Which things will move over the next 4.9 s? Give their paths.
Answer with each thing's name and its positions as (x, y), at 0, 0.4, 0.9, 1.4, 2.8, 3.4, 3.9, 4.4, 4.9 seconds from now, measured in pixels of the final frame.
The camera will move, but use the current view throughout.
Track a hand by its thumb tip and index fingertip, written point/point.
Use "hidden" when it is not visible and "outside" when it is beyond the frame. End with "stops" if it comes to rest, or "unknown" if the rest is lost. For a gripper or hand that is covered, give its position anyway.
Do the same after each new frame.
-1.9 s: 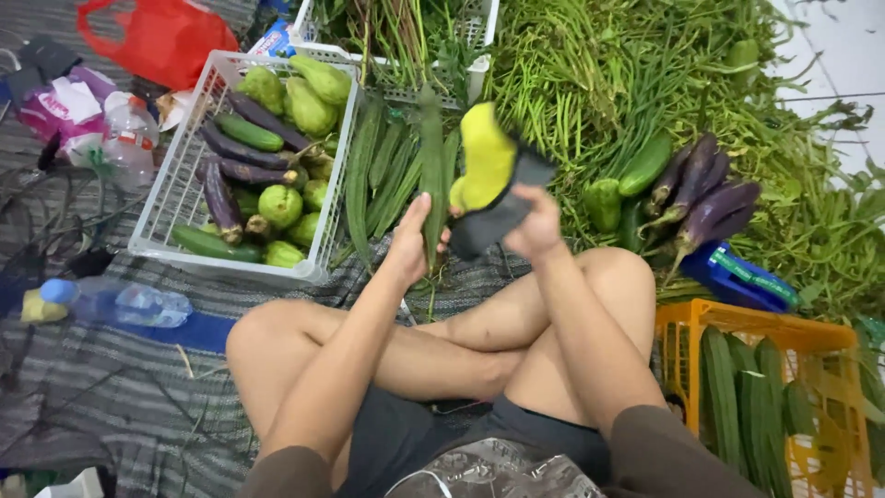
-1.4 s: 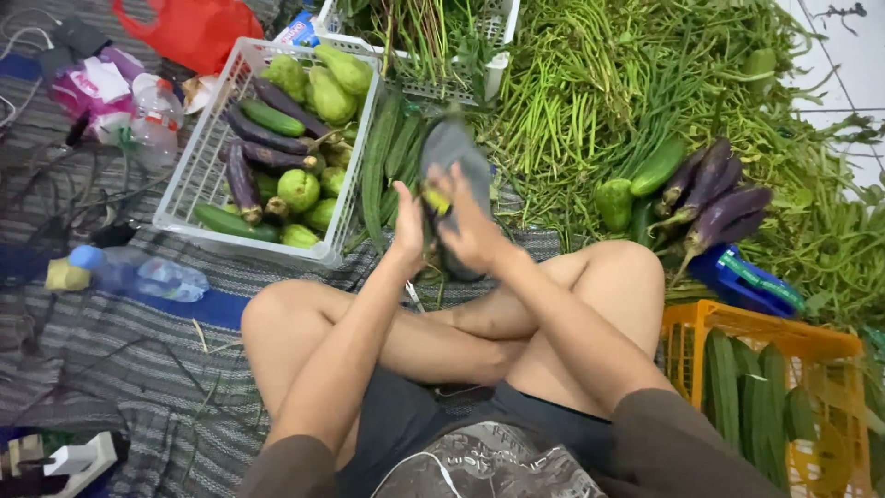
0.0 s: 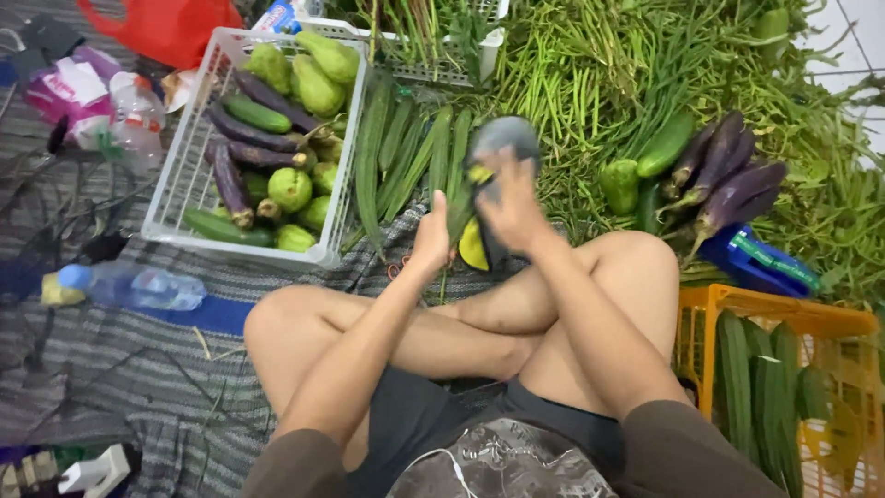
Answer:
yellow and gray cloth: (496, 180) (494, 146) (494, 172) (503, 187) (524, 169) (516, 174) (508, 191) (474, 195) (488, 167)
long green ridge gourd: (460, 208) (469, 208) (474, 208) (480, 207) (506, 199) (491, 201) (493, 211) (450, 180) (459, 216)
left hand: (435, 197)/(461, 226) (448, 202)/(472, 228) (439, 203)/(465, 231) (455, 219)/(466, 231) (464, 209)/(490, 237) (442, 195)/(480, 226) (444, 196)/(493, 240) (411, 191)/(458, 213) (422, 198)/(462, 230)
right hand: (478, 198)/(493, 149) (474, 167)/(472, 139) (453, 209)/(455, 194) (498, 161)/(507, 154) (568, 152)/(540, 145) (532, 163)/(531, 154) (544, 145)/(524, 163) (437, 218)/(439, 217) (464, 184)/(480, 138)

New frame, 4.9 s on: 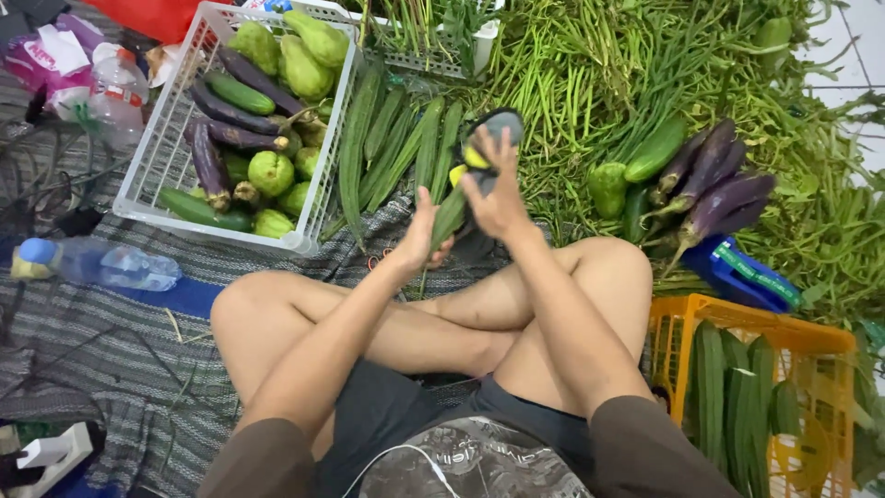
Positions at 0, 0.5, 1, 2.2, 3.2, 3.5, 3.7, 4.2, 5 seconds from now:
yellow and gray cloth: (485, 159) (486, 169) (494, 204) (476, 232) (459, 247) (459, 247) (459, 247) (461, 247) (494, 233)
long green ridge gourd: (454, 208) (456, 207) (470, 208) (555, 177) (783, 412) (790, 469) (802, 459) (778, 447) (778, 447)
left hand: (416, 188)/(457, 222) (421, 182)/(463, 210) (433, 188)/(464, 221) (443, 271)/(452, 262) (423, 276)/(428, 263) (417, 286)/(404, 291) (414, 287)/(393, 286) (427, 242)/(419, 253) (487, 292)/(482, 225)
right hand: (460, 175)/(479, 127) (470, 155)/(485, 138) (549, 147)/(535, 173) (550, 161)/(551, 175) (748, 408)/(792, 399) (780, 452)/(807, 464) (775, 450)/(812, 457) (723, 392)/(737, 372) (517, 210)/(503, 206)

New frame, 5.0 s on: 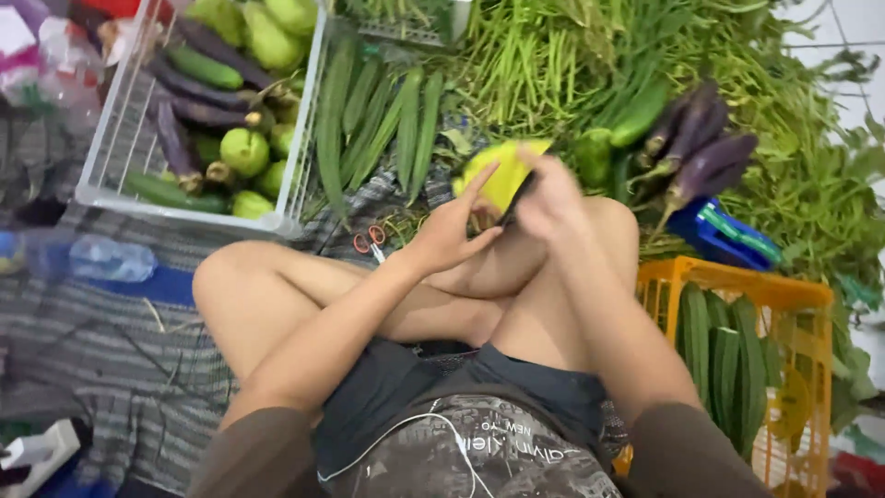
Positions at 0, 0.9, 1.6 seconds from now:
yellow and gray cloth: (501, 173) (561, 163) (562, 157)
long green ridge gourd: (408, 129) (408, 129) (447, 128)
left hand: (493, 231)/(489, 161) (435, 172)/(408, 150) (427, 187)/(441, 141)
right hand: (525, 148)/(510, 145) (614, 121)/(591, 126) (603, 130)/(582, 125)

